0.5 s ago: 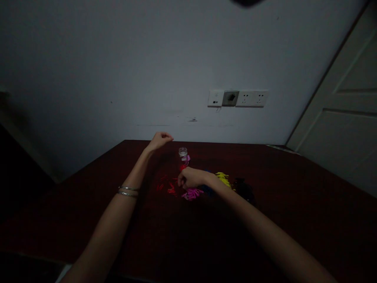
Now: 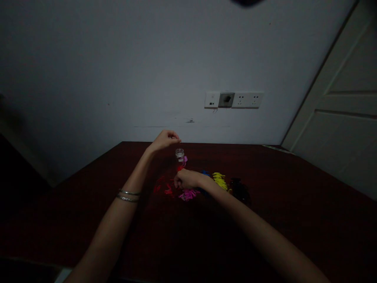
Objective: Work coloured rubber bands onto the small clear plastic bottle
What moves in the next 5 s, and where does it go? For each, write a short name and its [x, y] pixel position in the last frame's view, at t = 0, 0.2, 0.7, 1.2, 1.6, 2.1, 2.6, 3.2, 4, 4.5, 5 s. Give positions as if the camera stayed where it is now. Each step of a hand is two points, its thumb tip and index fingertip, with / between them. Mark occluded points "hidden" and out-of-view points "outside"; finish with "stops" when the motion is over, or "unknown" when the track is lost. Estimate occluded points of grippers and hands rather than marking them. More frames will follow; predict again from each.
pinch of red rubber bands: hidden [176, 186] [172, 179] [181, 143] [180, 147] hidden hidden hidden hidden hidden hidden
pinch of red rubber bands: hidden hidden hidden hidden hidden hidden [158, 186] [160, 183] [166, 150] [177, 148] [180, 148]
bunch of red rubber bands: hidden hidden hidden hidden hidden [169, 190] [169, 191] [167, 192] [168, 180] [168, 182] [170, 177]
left hand: [181, 142]/[180, 142] [181, 147]/[180, 147] [179, 148]/[180, 149] [177, 143]/[179, 143] [176, 141]/[179, 140] [172, 145]/[174, 144] [153, 190]/[167, 176] [157, 185]/[160, 187] [161, 153]/[164, 155] [174, 149]/[177, 150] [177, 148]/[180, 149]
right hand: [183, 186]/[177, 189] [183, 185]/[177, 189] [178, 179]/[171, 179] [183, 146]/[182, 143] [183, 148]/[179, 145] [181, 166]/[177, 166] [170, 201]/[166, 188] [171, 192]/[169, 194] [173, 182]/[167, 181] [173, 184]/[167, 183] [174, 178]/[169, 175]

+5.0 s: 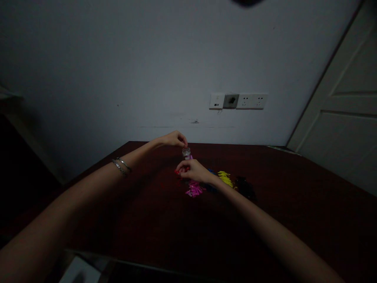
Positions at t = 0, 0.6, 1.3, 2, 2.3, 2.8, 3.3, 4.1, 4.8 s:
bunch of red rubber bands: [178, 173] [187, 143] [185, 144] [185, 146] hidden hidden hidden hidden hidden
left hand: [183, 147]/[187, 148] [180, 140]/[179, 142] [170, 153]/[171, 156] [171, 153]/[171, 156] [172, 153]/[172, 155] [177, 161]/[177, 161] [173, 151]/[172, 151] [177, 150]/[176, 151] unknown
right hand: [181, 175]/[177, 172] [188, 145]/[187, 143] [187, 146]/[184, 144] [186, 148]/[184, 146] [188, 145]/[187, 145] [196, 143]/[194, 143] [214, 147]/[212, 146] [232, 154]/[232, 154] [231, 154]/[231, 154]

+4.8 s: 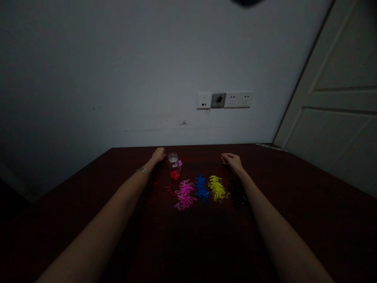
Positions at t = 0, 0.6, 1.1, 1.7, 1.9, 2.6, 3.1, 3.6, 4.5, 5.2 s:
right hand: [222, 156]/[222, 156] [221, 156]/[222, 156] [221, 156]/[221, 156] [214, 146]/[213, 145] [196, 160]/[192, 159] [177, 196]/[169, 194] [168, 184]/[162, 183] [176, 187]/[169, 184] unknown

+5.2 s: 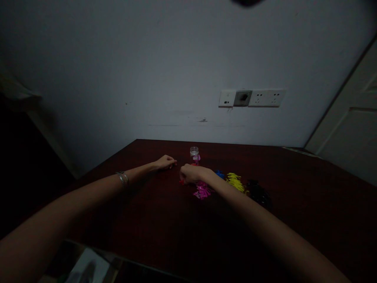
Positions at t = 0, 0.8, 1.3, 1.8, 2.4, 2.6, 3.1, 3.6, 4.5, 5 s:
bunch of red rubber bands: [183, 181] [181, 156] [195, 143] [195, 146] hidden hidden hidden hidden hidden hidden
red rubber band: hidden [168, 180] [168, 180] [168, 180] [168, 180] [168, 180] [175, 174] [193, 144] hidden hidden
left hand: [179, 161]/[176, 166] [179, 161]/[175, 166] [178, 162]/[176, 166] [177, 163]/[176, 165] [171, 175]/[170, 174] [169, 181]/[168, 179] [172, 173]/[173, 175] [193, 144]/[192, 145] [193, 162]/[196, 154] [203, 156]/[203, 152]
right hand: [187, 182]/[183, 183] [184, 157]/[181, 157] [195, 144]/[194, 144] [195, 146]/[194, 146] [199, 157]/[195, 156] [195, 179]/[190, 178] [194, 184]/[189, 185] [195, 167]/[191, 166] [199, 147]/[196, 145] [209, 167]/[205, 167]

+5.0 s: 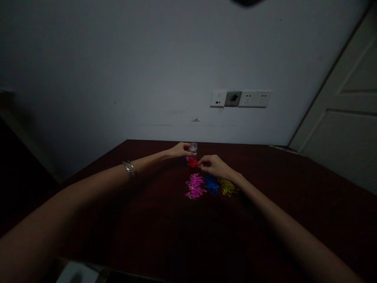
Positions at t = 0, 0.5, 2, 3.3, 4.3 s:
small clear plastic bottle: [193, 155] [201, 155] stops
bunch of pink rubber bands: hidden [197, 178] [193, 165] [198, 142] [199, 142]
left hand: [195, 156]/[196, 152] [203, 156]/[203, 152] [188, 138]/[190, 136] [198, 144]/[199, 144] [199, 143]/[199, 144]
right hand: [201, 167]/[197, 166] [199, 182]/[196, 177] [197, 165]/[194, 165] [201, 143]/[199, 142] [201, 142]/[199, 143]

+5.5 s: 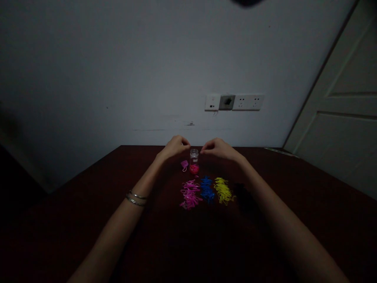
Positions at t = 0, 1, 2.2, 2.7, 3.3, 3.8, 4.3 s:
pinch of pink rubber bands: hidden [190, 184] [196, 143] [194, 146] [196, 145] [196, 148] [196, 149]
left hand: [189, 148]/[190, 151] [190, 187]/[190, 184] [198, 143]/[197, 145] [197, 145]/[195, 146] [198, 145]/[196, 146] [197, 147]/[196, 147] [197, 150]/[197, 150]
right hand: [202, 154]/[202, 155] [200, 177]/[201, 178] [207, 163]/[206, 165] [207, 160]/[206, 162] [206, 157]/[207, 159] stops

